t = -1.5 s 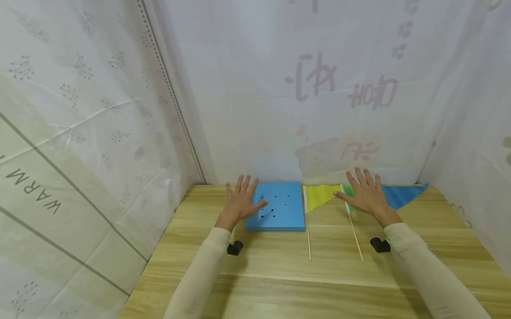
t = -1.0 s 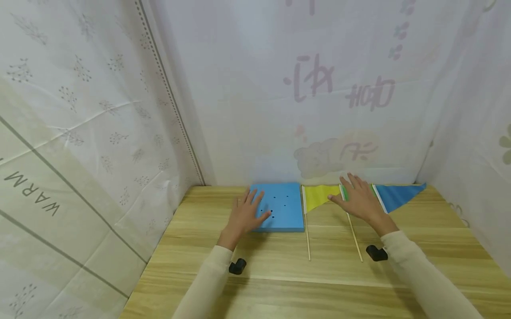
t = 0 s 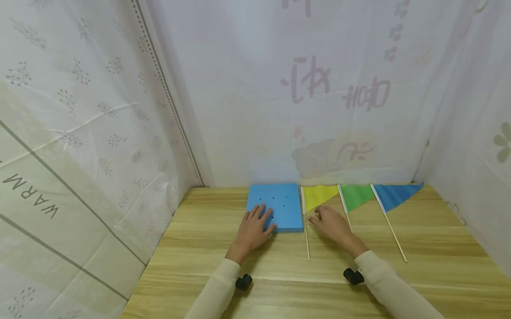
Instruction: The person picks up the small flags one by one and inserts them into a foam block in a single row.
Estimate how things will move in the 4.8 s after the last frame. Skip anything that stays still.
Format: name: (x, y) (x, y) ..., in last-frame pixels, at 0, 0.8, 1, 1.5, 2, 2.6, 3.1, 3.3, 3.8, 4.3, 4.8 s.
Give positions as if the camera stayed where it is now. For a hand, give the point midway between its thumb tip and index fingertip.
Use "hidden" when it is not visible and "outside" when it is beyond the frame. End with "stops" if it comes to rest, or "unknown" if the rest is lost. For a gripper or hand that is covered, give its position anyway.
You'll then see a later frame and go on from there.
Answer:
yellow pennant flag: (314, 196) (315, 195) (315, 195) (315, 195) (316, 195) (317, 189) (315, 183) (314, 180) (314, 173) (313, 163) (312, 155)
right hand: (306, 217) (307, 228) (308, 230) (312, 231) (312, 231) (313, 226) (312, 221) (311, 219) (310, 214) (309, 209) (306, 202)

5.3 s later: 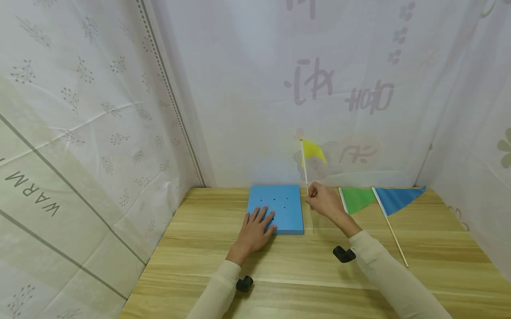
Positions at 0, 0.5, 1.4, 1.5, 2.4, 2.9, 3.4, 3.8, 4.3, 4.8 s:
yellow pennant flag: (310, 150) (307, 145) (293, 138) (291, 137) (278, 134) (268, 134) (264, 136) (260, 140) (260, 143) (257, 147)
right hand: (302, 198) (300, 193) (284, 182) (282, 182) (267, 176) (259, 175) (255, 177) (251, 179) (251, 181) (250, 183)

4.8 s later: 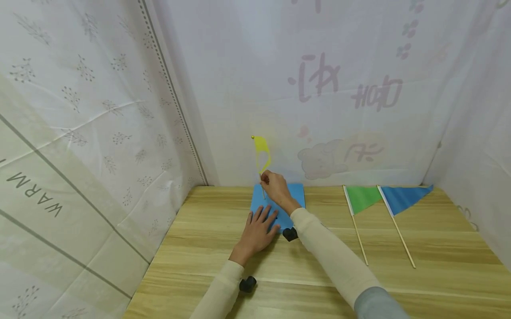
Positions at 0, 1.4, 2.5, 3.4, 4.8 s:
right hand: (253, 182) (274, 178) (320, 186) (348, 206) (358, 231)

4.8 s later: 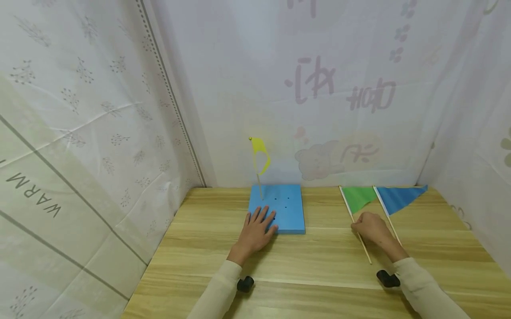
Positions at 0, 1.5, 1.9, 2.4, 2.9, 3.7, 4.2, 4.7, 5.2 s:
green pennant flag: (356, 198) (358, 188) (358, 182) (353, 175) (352, 165) (341, 152) (337, 146) (328, 142) (319, 138)
right hand: (354, 230) (353, 223) (352, 219) (349, 213) (345, 207) (334, 197) (328, 191) (318, 186) (309, 182)

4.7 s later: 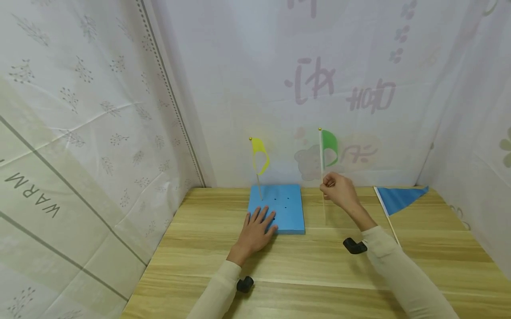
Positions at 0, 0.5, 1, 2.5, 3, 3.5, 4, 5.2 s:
green pennant flag: (328, 142) (320, 138) (313, 140) (287, 141) (280, 141) (282, 146) (279, 150) (279, 154)
right hand: (317, 186) (309, 182) (301, 177) (274, 172) (269, 173) (267, 176) (266, 181) (277, 183)

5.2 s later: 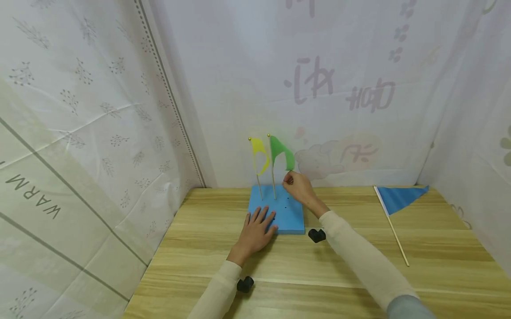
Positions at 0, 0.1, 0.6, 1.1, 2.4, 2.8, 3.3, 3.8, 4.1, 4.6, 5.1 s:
right hand: (277, 183) (280, 183) (298, 184) (323, 186) (375, 203) (385, 213) (390, 228) (392, 229) (389, 230) (387, 229) (381, 225)

